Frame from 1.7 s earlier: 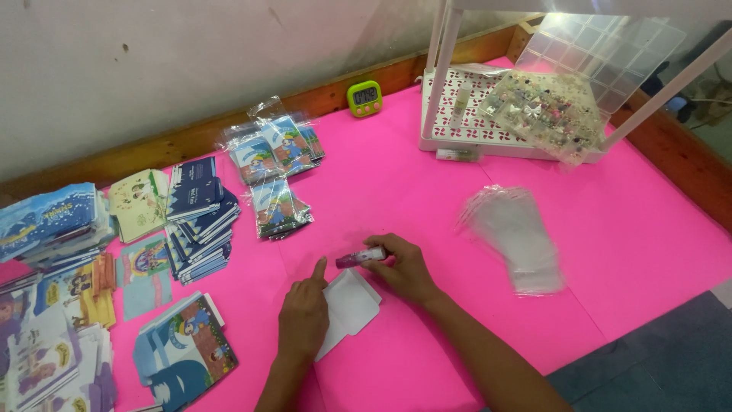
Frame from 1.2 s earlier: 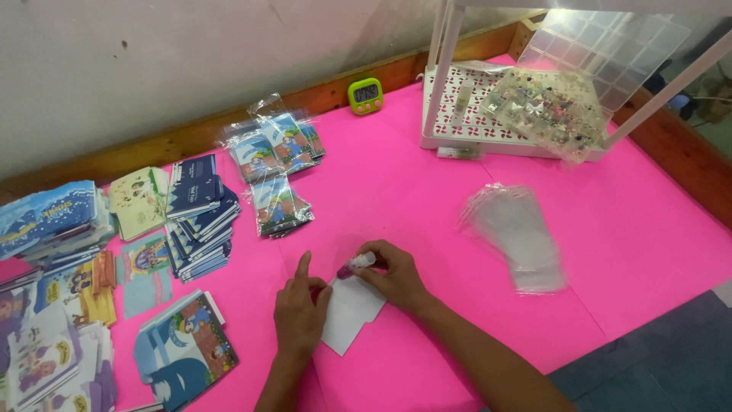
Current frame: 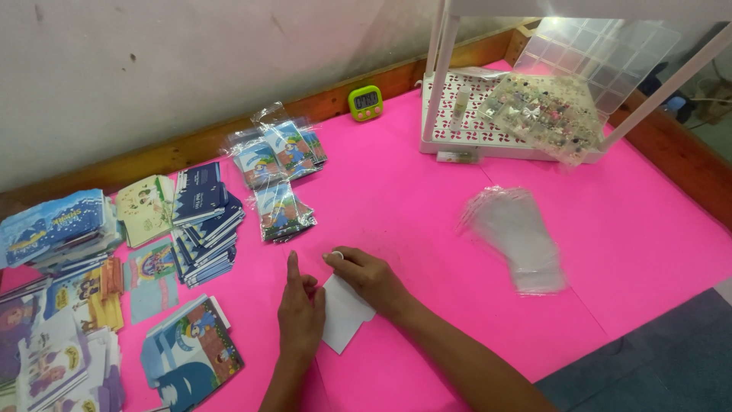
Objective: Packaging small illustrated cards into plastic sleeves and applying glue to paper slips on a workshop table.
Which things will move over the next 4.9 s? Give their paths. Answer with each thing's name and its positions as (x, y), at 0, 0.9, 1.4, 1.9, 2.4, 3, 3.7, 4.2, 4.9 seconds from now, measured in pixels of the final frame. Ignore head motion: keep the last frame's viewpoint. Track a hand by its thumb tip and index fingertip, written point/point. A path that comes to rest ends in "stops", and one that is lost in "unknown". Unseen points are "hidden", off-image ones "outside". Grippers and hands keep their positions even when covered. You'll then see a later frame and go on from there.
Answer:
purple glue stick: (335, 257) (360, 247) (373, 262) (380, 269) (399, 272) (397, 235) stops
illustrated paper envelope with white back: (344, 311) (351, 302) (351, 302) (353, 303) (353, 303) (355, 301) stops
left hand: (319, 289)/(290, 253) (320, 290)/(297, 253) (321, 289)/(319, 267) (331, 291)/(326, 276) (333, 294)/(329, 283) (329, 298)/(343, 275) (332, 295)/(345, 272) stops
right hand: (336, 278)/(328, 262) (362, 250)/(361, 231) (370, 264)/(364, 247) (383, 278)/(370, 263) (403, 277)/(401, 272) (397, 246)/(394, 207) (415, 249)/(412, 236) (386, 279)/(374, 282) (381, 286)/(361, 278)

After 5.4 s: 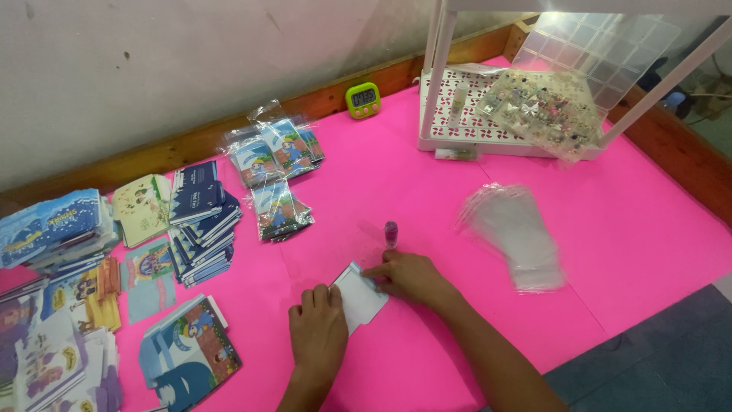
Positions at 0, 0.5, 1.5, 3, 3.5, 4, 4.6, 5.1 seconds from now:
illustrated paper envelope with white back: (356, 300) (349, 305) (362, 293) (356, 285) (348, 287) (347, 288) (346, 288) (341, 281)
clear plastic sleeve: hidden hidden hidden hidden hidden hidden (408, 303) (375, 320)
left hand: (330, 313)/(329, 289) (332, 314)/(313, 289) (344, 300)/(348, 292) (321, 291)/(309, 263) (330, 294)/(337, 287) (331, 295)/(339, 288) (327, 296)/(345, 288) (350, 299)/(352, 295)
right hand: (379, 284)/(362, 277) (380, 285)/(362, 276) (378, 281)/(364, 274) (369, 271)/(369, 273) (439, 221)/(438, 227) (444, 224)/(458, 209) (373, 294)/(371, 279) (343, 287)/(357, 286)

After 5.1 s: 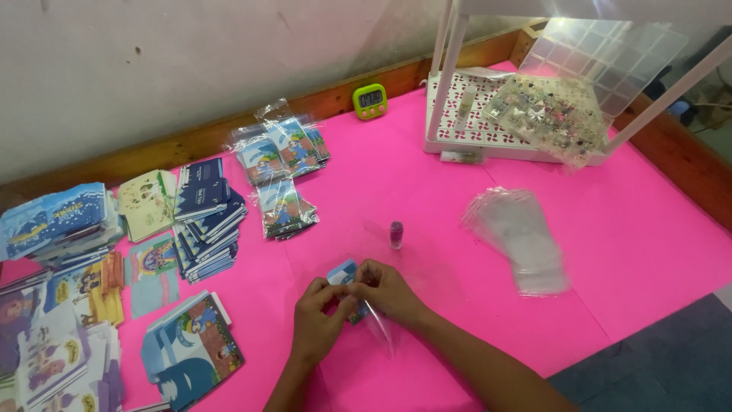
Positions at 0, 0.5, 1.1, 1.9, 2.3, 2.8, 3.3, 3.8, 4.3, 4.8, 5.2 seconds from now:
illustrated paper envelope with white back: (344, 280) (343, 289) (327, 268) (331, 281) (333, 290) (327, 294) (331, 299) (339, 295) (357, 300) (364, 304) (357, 297)
clear plastic sleeve: (377, 320) (373, 313) (379, 322) (380, 318) (385, 320) (380, 326) (378, 324) (375, 319) (372, 315) (370, 310) (361, 301)
left hand: (353, 299)/(354, 294) (336, 291)/(339, 298) (319, 284)/(317, 275) (317, 291)/(308, 259) (320, 287)/(313, 261) (315, 293)/(312, 268) (327, 294)/(317, 268) (331, 290)/(322, 267) (335, 291)/(341, 272) (347, 297)/(346, 281) (342, 295)/(333, 274)
right hand: (346, 286)/(360, 286) (355, 282)/(350, 281) (351, 292)/(363, 290) (353, 290)/(355, 276) (351, 300)/(354, 291) (355, 299)/(350, 284) (355, 300)/(347, 282) (356, 314)/(342, 281) (356, 304)/(346, 276) (359, 295)/(346, 264) (357, 301)/(349, 262)

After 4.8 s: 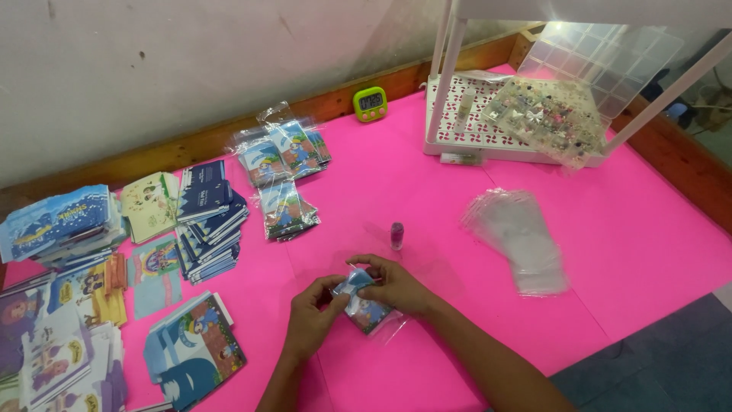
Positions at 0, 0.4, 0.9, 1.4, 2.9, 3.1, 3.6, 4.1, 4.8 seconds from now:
illustrated paper envelope with white back: (364, 303) (358, 296) (367, 305) (364, 294) (323, 201) stops
clear plastic sleeve: (371, 309) (361, 300) (364, 299) (360, 288) (322, 198) stops
illustrated paper envelope with white back: (201, 351) (201, 351) (201, 351) (201, 351) (201, 351) (201, 351) (201, 351) (196, 339) (340, 300)
left hand: (347, 296)/(347, 280) (343, 294)/(334, 274) (345, 295)/(346, 288) (347, 295)/(322, 256) (355, 236)/(343, 215) (351, 236)/(339, 214) (242, 307)/(225, 278) (228, 303)/(220, 280) (312, 281)/(297, 255)
right hand: (359, 294)/(347, 263) (357, 300)/(349, 261) (362, 299)/(345, 268) (359, 286)/(354, 264) (352, 286)/(345, 278) (354, 286)/(346, 278) (367, 278)/(367, 268) (361, 288)/(354, 281) (368, 262)/(367, 241)

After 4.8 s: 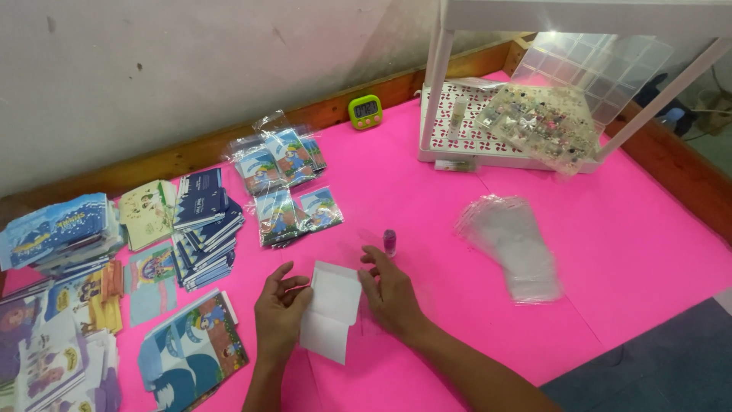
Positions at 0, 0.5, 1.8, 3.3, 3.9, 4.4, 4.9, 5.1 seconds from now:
purple glue stick: (390, 243) (390, 243) (390, 243) (342, 297) (323, 296) (335, 286) (360, 260) (369, 250)
illustrated paper envelope with white back: (331, 311) (330, 319) (321, 323) (311, 341) (309, 342) (313, 335) stops
left hand: (307, 290)/(293, 264) (319, 297)/(311, 269) (314, 292)/(314, 283) (325, 323)/(298, 259) (323, 324)/(301, 259) (323, 323)/(307, 262) stops
right hand: (363, 271)/(362, 250) (361, 287)/(349, 269) (380, 262)/(406, 222) (339, 304)/(337, 284) (320, 300)/(309, 281) (333, 285)/(319, 268) (350, 271)/(338, 252) (366, 254)/(372, 231)

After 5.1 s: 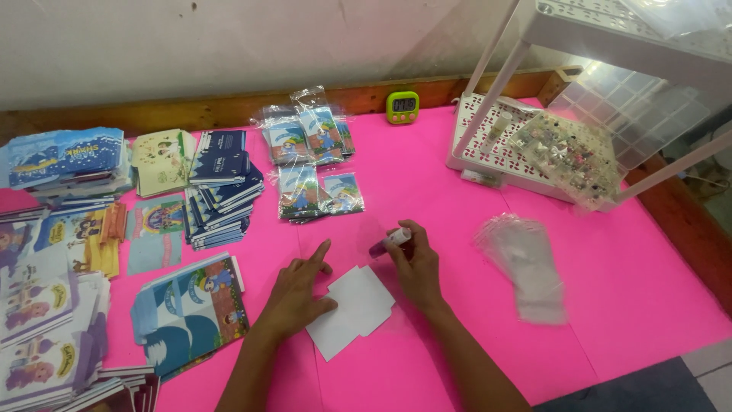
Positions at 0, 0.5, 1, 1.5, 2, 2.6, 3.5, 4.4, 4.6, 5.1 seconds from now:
purple glue stick: (390, 241) (375, 259) (388, 280) (394, 301) (393, 310) (406, 243) (401, 241) stops
illustrated paper envelope with white back: (349, 311) (349, 311) (348, 311) (347, 317) (345, 318) (349, 316) (349, 316) (351, 314) (343, 297) (346, 297)
left hand: (332, 305)/(328, 244) (331, 304)/(329, 244) (331, 302)/(336, 265) (331, 304)/(337, 269) (332, 302)/(338, 271) (332, 299)/(338, 280) (338, 298)/(337, 285) (342, 285)/(338, 286) (328, 271)/(326, 272) (326, 282)/(336, 273)
right hand: (389, 244)/(398, 223) (372, 262)/(372, 243) (387, 292)/(379, 273) (393, 318)/(384, 301) (394, 326)/(385, 312) (411, 242)/(408, 215) (393, 249)/(399, 234) (383, 287)/(382, 273) (378, 286)/(377, 269) (374, 292)/(373, 270)

